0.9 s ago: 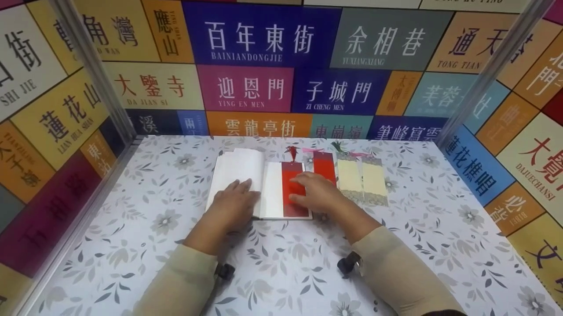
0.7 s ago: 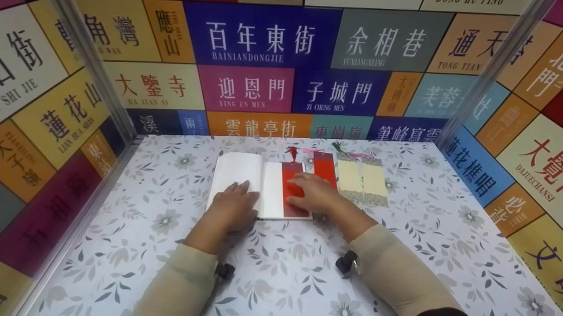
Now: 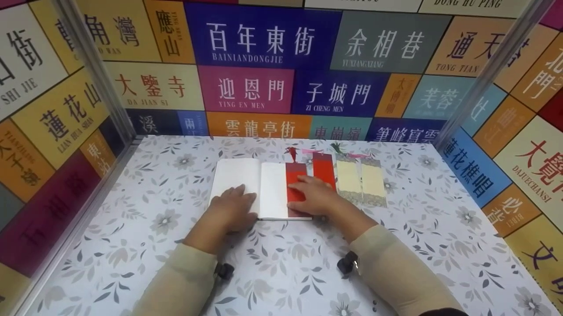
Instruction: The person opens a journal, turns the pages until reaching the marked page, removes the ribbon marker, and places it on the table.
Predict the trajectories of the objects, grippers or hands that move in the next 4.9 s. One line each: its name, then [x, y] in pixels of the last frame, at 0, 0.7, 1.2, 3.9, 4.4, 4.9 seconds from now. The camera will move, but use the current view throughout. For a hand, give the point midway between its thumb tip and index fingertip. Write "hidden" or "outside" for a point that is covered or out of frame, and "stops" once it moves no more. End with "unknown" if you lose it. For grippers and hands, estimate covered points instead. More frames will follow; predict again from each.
red tasseled bookmark: [297, 190] [296, 188] [295, 184] hidden hidden [398, 186]
right hand: [294, 191] [306, 184] [310, 179] unknown

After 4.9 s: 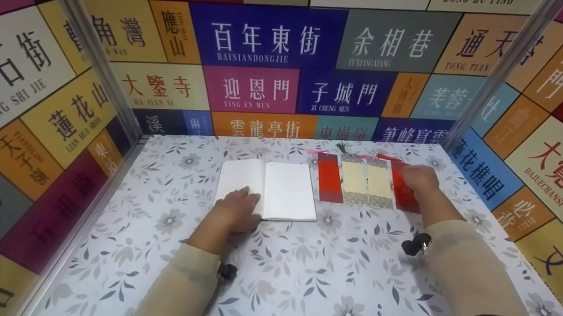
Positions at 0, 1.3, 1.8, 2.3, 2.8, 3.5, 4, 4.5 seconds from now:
black-covered journal: [265, 190] [265, 190] [265, 189] [266, 186] [275, 185] [283, 186] [285, 184] [287, 184]
left hand: [265, 201] [257, 196] [247, 192] [246, 182] [260, 174] [277, 176] [284, 181] [285, 193]
right hand: [407, 166] [317, 183] [311, 186] [311, 186] [311, 186] [298, 182] [289, 188] [299, 184]

